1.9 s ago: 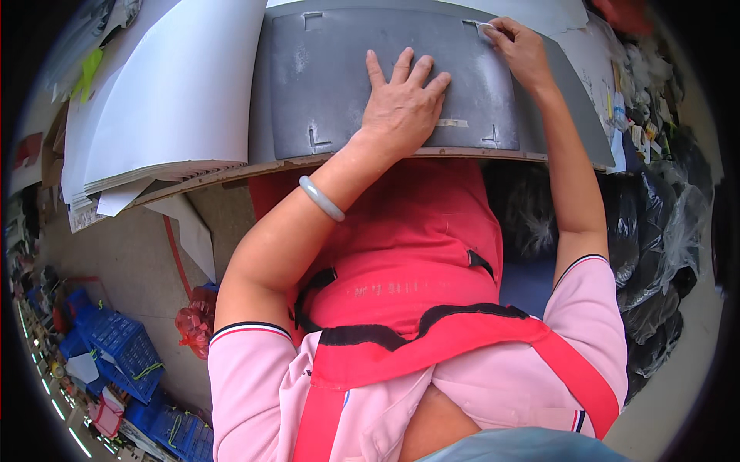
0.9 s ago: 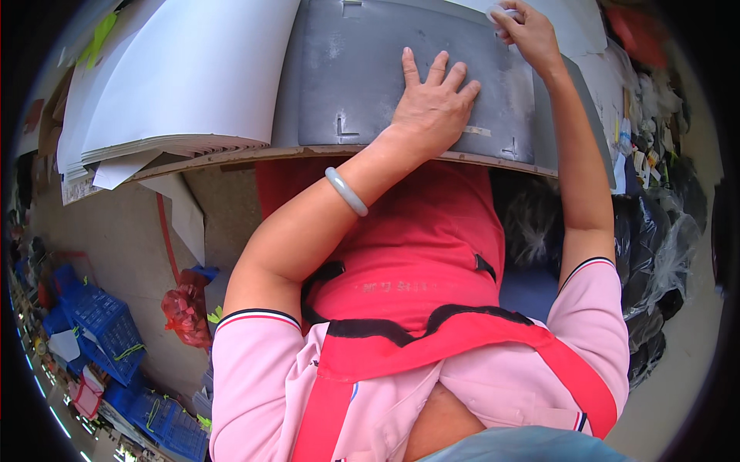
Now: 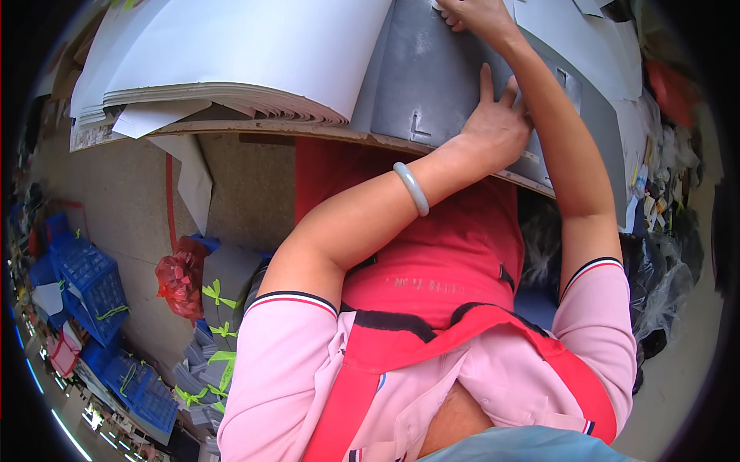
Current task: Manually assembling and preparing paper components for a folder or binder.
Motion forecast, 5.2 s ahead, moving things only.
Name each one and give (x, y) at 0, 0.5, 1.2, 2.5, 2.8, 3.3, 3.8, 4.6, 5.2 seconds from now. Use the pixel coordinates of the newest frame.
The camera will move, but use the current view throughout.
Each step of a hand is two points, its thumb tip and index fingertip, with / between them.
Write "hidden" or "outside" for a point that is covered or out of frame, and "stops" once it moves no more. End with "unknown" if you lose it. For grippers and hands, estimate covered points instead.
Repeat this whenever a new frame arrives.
dark gray slotted template: (468, 76) (468, 76) (468, 76) (498, 81) (493, 90) (511, 81) (507, 90) (491, 91) (498, 86)
round white chalk: (438, 6) (431, 93) (428, 117) hidden hidden hidden (611, 148) (583, 141) (602, 122)
gray sheet with white back: (599, 133) (599, 133) (599, 133) (599, 133) (599, 133) (444, 102) (616, 188) (234, 7) (274, 28)
left hand: (523, 131)/(532, 111) (532, 129)/(538, 110) (529, 134)/(537, 107) (484, 148)/(489, 130) (467, 146)/(471, 132) (525, 162)/(539, 160) (612, 152)/(617, 143) unknown
right hand: outside (431, 77)/(436, 80) (430, 119)/(434, 109) (586, 100)/(580, 98) (578, 99)/(573, 99) (620, 118)/(611, 105) (610, 154)/(606, 144) (578, 140)/(575, 135) (596, 125)/(588, 119)

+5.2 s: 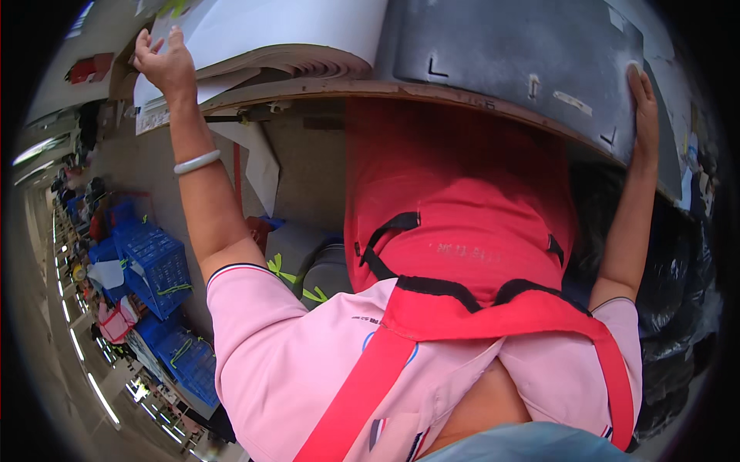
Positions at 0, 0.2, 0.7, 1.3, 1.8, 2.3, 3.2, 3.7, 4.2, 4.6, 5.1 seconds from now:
dark gray slotted template: (526, 40) (519, 37) (513, 57) (514, 69) (513, 64) (516, 65) (508, 38) stops
round white chalk: (635, 67) (614, 54) (607, 60) (605, 67) hidden hidden (619, 70) (589, 119) (600, 127) (600, 49) (581, 17)
left hand: (179, 28)/(150, 36) (396, 16)/outside (460, 80)/(455, 59) (458, 85)/(456, 72) (455, 82)/(450, 73) (458, 82)/(454, 73) (551, 78)/(555, 67) (548, 75)/(552, 60) (549, 73)/(554, 58) (544, 78)/(556, 64) (544, 79)/(556, 67)
right hand: (629, 70)/(622, 67) (616, 57)/(612, 59) (605, 60)/(607, 71) (605, 62)/(608, 73) (601, 59)/(603, 70) (603, 62)/(607, 73) (616, 76)/(613, 73) (594, 121)/(594, 116) (598, 117)/(598, 112) (600, 48)/(599, 49) (582, 16)/(587, 20)

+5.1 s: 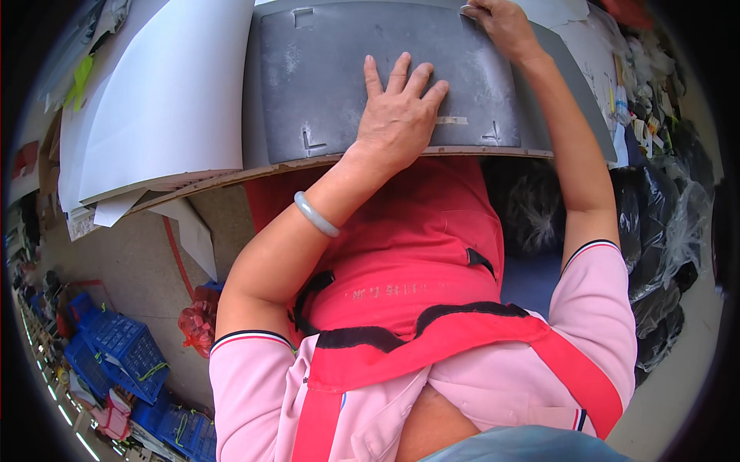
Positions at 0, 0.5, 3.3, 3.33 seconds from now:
round white chalk: (468, 10) (483, 17) (402, 51) (439, 38)
left hand: (430, 103)/(441, 84) (431, 103)/(443, 83) (443, 94)/(445, 70) (446, 95)/(448, 74)
right hand: (469, 9)/(475, 11) (483, 12)/(486, 13) (405, 55)/(407, 49) (442, 49)/(445, 45)

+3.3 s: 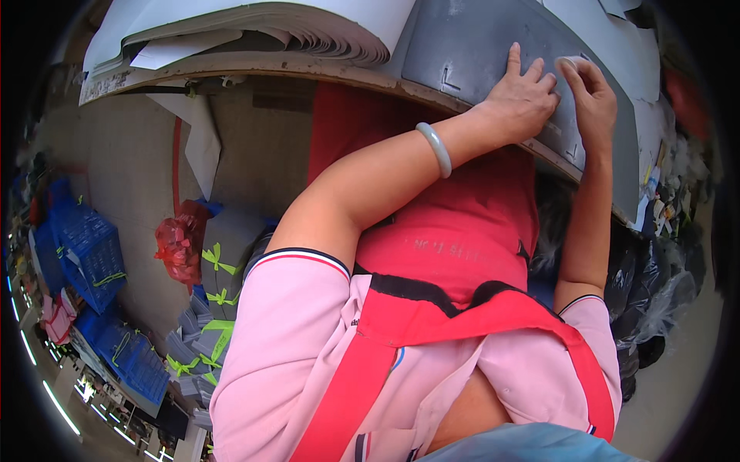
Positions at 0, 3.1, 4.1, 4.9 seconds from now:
dark gray slotted template: (504, 46) (607, 89) (547, 69) (547, 69)
round white chalk: (565, 62) (708, 184) (606, 105) (606, 105)
gray sheet with white back: hidden (451, 24) outside outside
right hand: (566, 71)/(566, 69) (692, 180)/(693, 161) (619, 137)/(626, 136) (647, 213)/(652, 216)

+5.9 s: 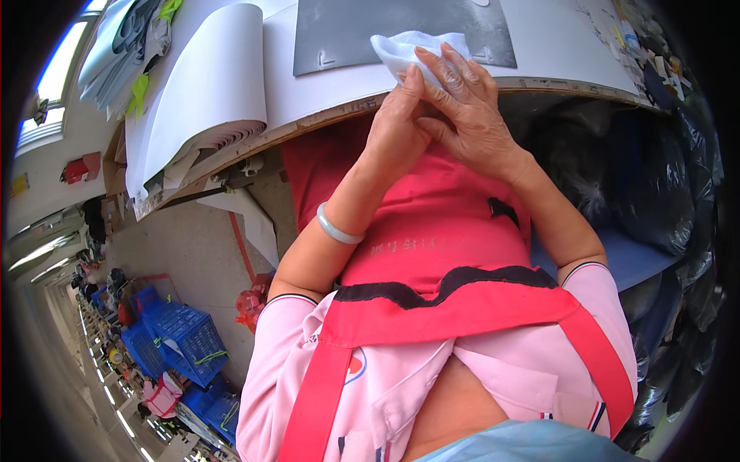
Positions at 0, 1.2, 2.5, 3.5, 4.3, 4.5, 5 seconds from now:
pale blue cloth: (416, 53) (316, 118) (344, 154) (649, 90) (642, 76) (645, 81) (625, 41)
left hand: (404, 63)/(442, 61) (354, 108)/(367, 109) (385, 136)/(392, 115) (358, 119)/(369, 109) (361, 127)/(372, 117) (367, 128)/(378, 116) (380, 131)/(386, 121)
right hand: (425, 116)/(408, 79) (407, 181)/(393, 188) (384, 127)/(358, 122) (647, 84)/(650, 87) (637, 77)/(650, 82) (656, 90)/(666, 98) (539, 16)/(535, 36)

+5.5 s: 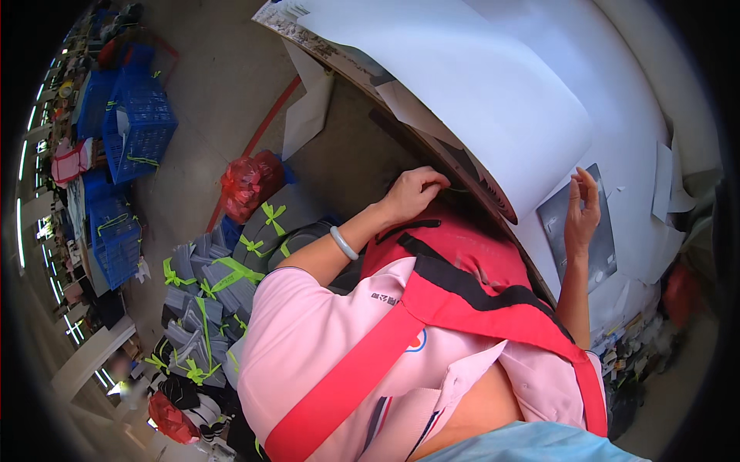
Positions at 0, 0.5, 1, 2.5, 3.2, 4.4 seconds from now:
thick stack of white-backed sheets: (474, 98) (474, 98) (463, 102) (442, 89) (470, 18) (474, 97)
left hand: (437, 188)/(445, 186) (395, 110)/(401, 113) (460, 61)/(468, 49) (407, 15)/(436, 12) outside (440, 38)/(455, 54)
right hand: (572, 179)/(575, 167) (532, 118)/(538, 101) (512, 76)/(525, 57) (512, 90)/(507, 53) (597, 117)/(591, 43) (372, 142)/(374, 136)

